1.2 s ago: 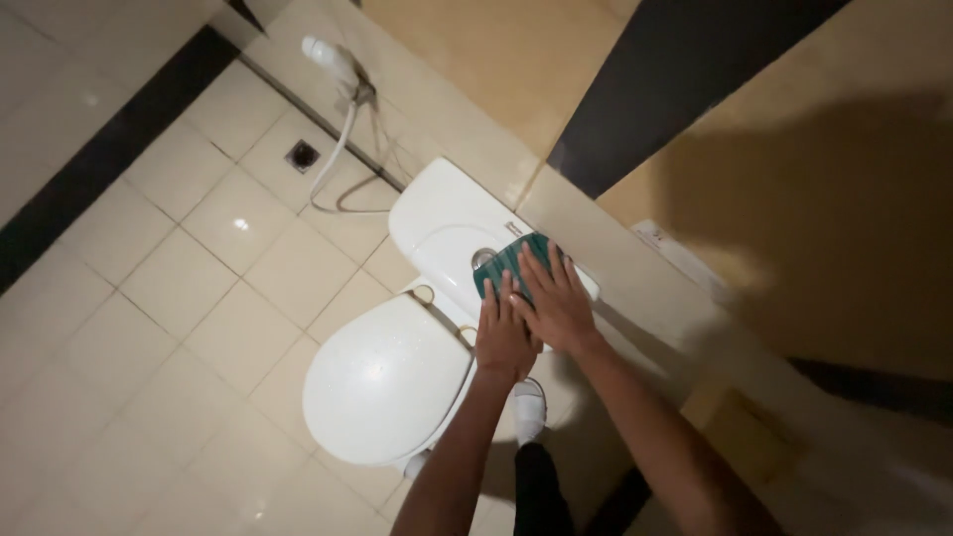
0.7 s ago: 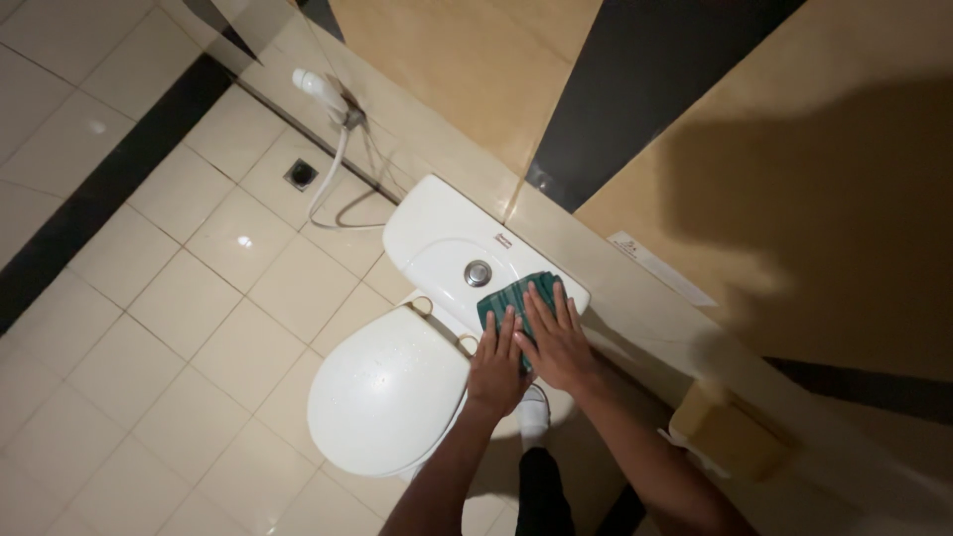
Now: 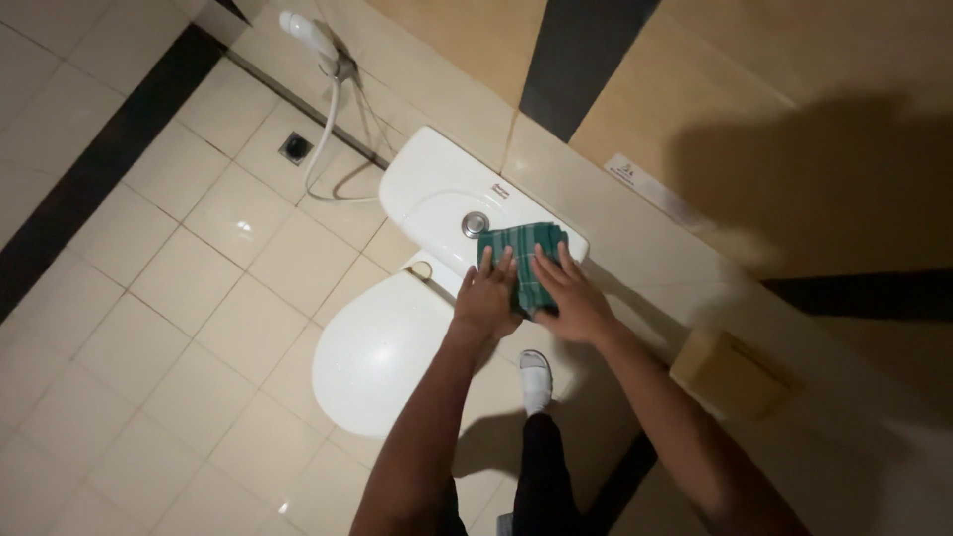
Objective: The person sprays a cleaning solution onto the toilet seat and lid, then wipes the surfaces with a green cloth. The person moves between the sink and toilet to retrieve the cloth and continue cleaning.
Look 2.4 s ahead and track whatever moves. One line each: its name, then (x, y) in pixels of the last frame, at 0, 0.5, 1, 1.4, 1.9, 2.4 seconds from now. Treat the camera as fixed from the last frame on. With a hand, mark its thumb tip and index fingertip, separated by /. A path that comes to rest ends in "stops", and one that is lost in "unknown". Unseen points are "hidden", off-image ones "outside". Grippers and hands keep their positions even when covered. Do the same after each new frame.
left hand: (515, 319)/(513, 261) (529, 334)/(511, 274) (516, 311)/(516, 266) (517, 306)/(531, 268) (508, 304)/(530, 269) (512, 292)/(531, 259)
right hand: (537, 317)/(533, 259) (541, 338)/(535, 275) (518, 303)/(528, 264) (519, 307)/(542, 275) (514, 305)/(534, 271) (513, 294)/(537, 261)

